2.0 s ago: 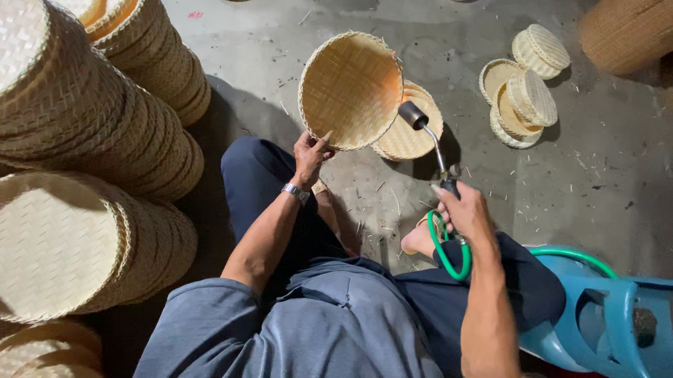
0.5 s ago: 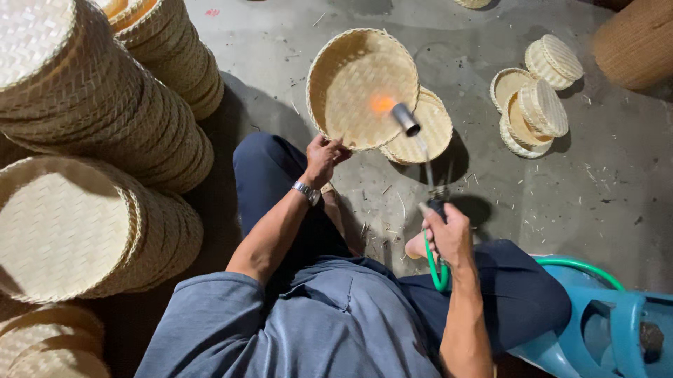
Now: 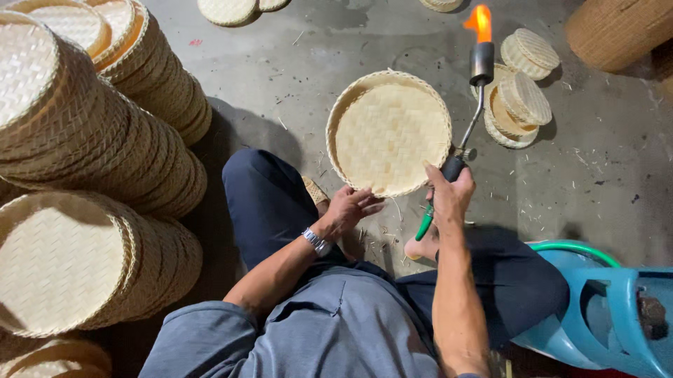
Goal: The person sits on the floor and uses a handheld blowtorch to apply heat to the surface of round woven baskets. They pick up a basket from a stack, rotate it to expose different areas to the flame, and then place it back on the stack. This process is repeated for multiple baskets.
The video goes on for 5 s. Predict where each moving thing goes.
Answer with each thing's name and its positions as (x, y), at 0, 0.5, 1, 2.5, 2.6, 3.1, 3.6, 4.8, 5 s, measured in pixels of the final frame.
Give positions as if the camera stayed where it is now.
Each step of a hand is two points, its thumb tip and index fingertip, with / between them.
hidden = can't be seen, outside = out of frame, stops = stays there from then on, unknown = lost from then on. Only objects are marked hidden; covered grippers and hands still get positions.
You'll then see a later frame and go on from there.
gas blowtorch with green hose: (470, 128) (447, 135) (408, 167) (402, 174) (413, 166) (430, 148) (432, 158) (430, 154) (431, 165)
round woven basket: (389, 134) (385, 192) (383, 145) (331, 83) (331, 82) (335, 91) (342, 100) (367, 127) (359, 129)
left hand: (367, 189)/(367, 188) (372, 150)/(379, 126) (343, 136)/(342, 138) (300, 119)/(299, 116) (299, 118)/(299, 115) (296, 119)/(296, 115) (296, 118)/(298, 114) (332, 132)/(330, 104) (325, 134)/(330, 113)
right hand: (428, 165)/(439, 166) (432, 190)/(443, 184) (422, 206)/(427, 208) (414, 207)/(421, 211) (418, 200)/(428, 206) (435, 185)/(443, 196) (436, 191)/(442, 203) (425, 191)/(432, 205) (436, 207)/(440, 221)

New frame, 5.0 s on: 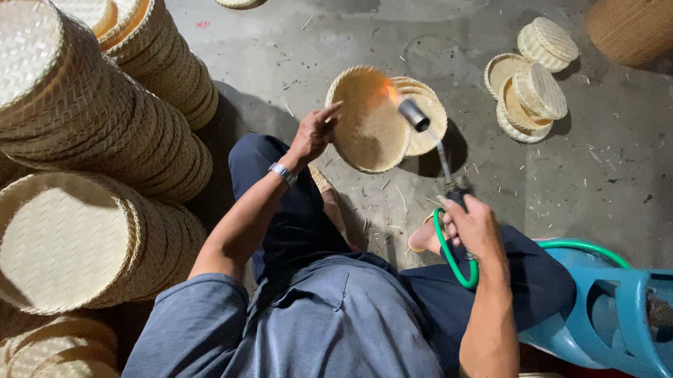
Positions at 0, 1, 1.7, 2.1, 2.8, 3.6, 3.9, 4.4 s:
gas blowtorch with green hose: (442, 158) (431, 150) (409, 162) (454, 130) (408, 148) (437, 164) (467, 140) (460, 149)
round woven basket: (368, 120) (357, 115) (362, 85) (355, 92) (357, 77) (334, 66) (345, 82) (354, 84)
left hand: (333, 125)/(339, 103) (341, 107)/(339, 106) (314, 91)/(324, 91) (302, 95)/(314, 95) (308, 98)/(316, 91) (280, 85)/(290, 75) (286, 83)/(299, 79) (296, 79)/(310, 75)
right hand: (445, 200)/(448, 215) (429, 193)/(436, 209) (425, 200)/(434, 214) (450, 169)/(457, 182) (418, 189)/(424, 202) (450, 208)/(455, 222) (475, 179)/(479, 195) (471, 193)/(474, 209)

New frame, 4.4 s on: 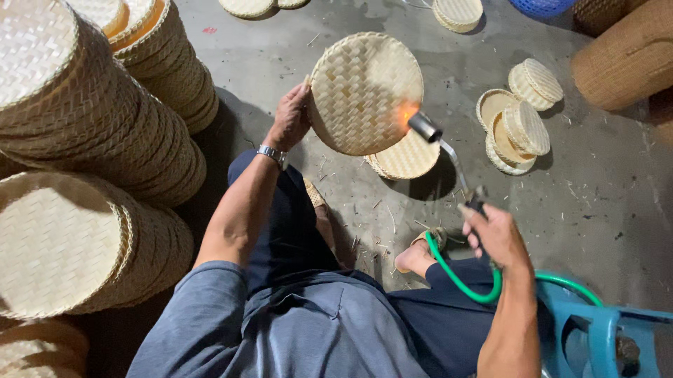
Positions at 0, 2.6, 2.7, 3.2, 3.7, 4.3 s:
gas blowtorch with green hose: (457, 168) hidden (510, 168) (486, 170) (536, 258) (536, 254)
round woven basket: (366, 94) outside stops
round woven basket: (408, 153) (408, 153) (408, 153) (408, 153) (362, 181) (366, 221)
round woven basket: hidden hidden hidden (331, 124) (331, 124) (364, 190)
left hand: (304, 83)/(319, 81) (125, 227)/(90, 213) (138, 218)/(95, 202) (319, 173)/(305, 163) (333, 177)/(308, 167) (334, 220)/(319, 204)

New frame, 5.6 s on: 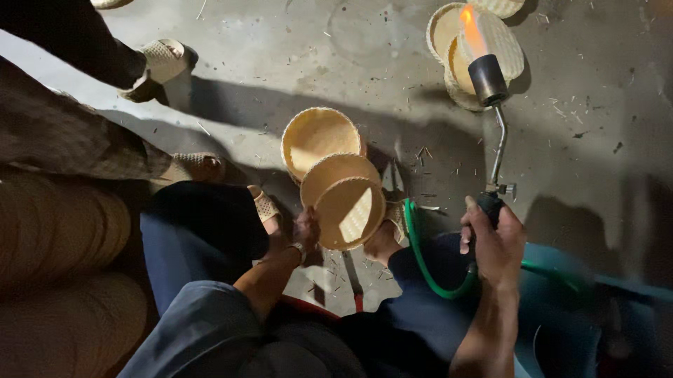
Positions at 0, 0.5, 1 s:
gas blowtorch with green hose: (500, 158) (462, 161) (451, 139)
round woven basket: (349, 212) (363, 132) (359, 120)
round woven basket: (340, 173) (349, 188) (349, 188)
left hand: (324, 205)/(323, 204) (321, 143)/(318, 145) (317, 112)/(310, 116)
right hand: (470, 203)/(471, 218) (454, 201)/(455, 219) (447, 176)/(451, 191)

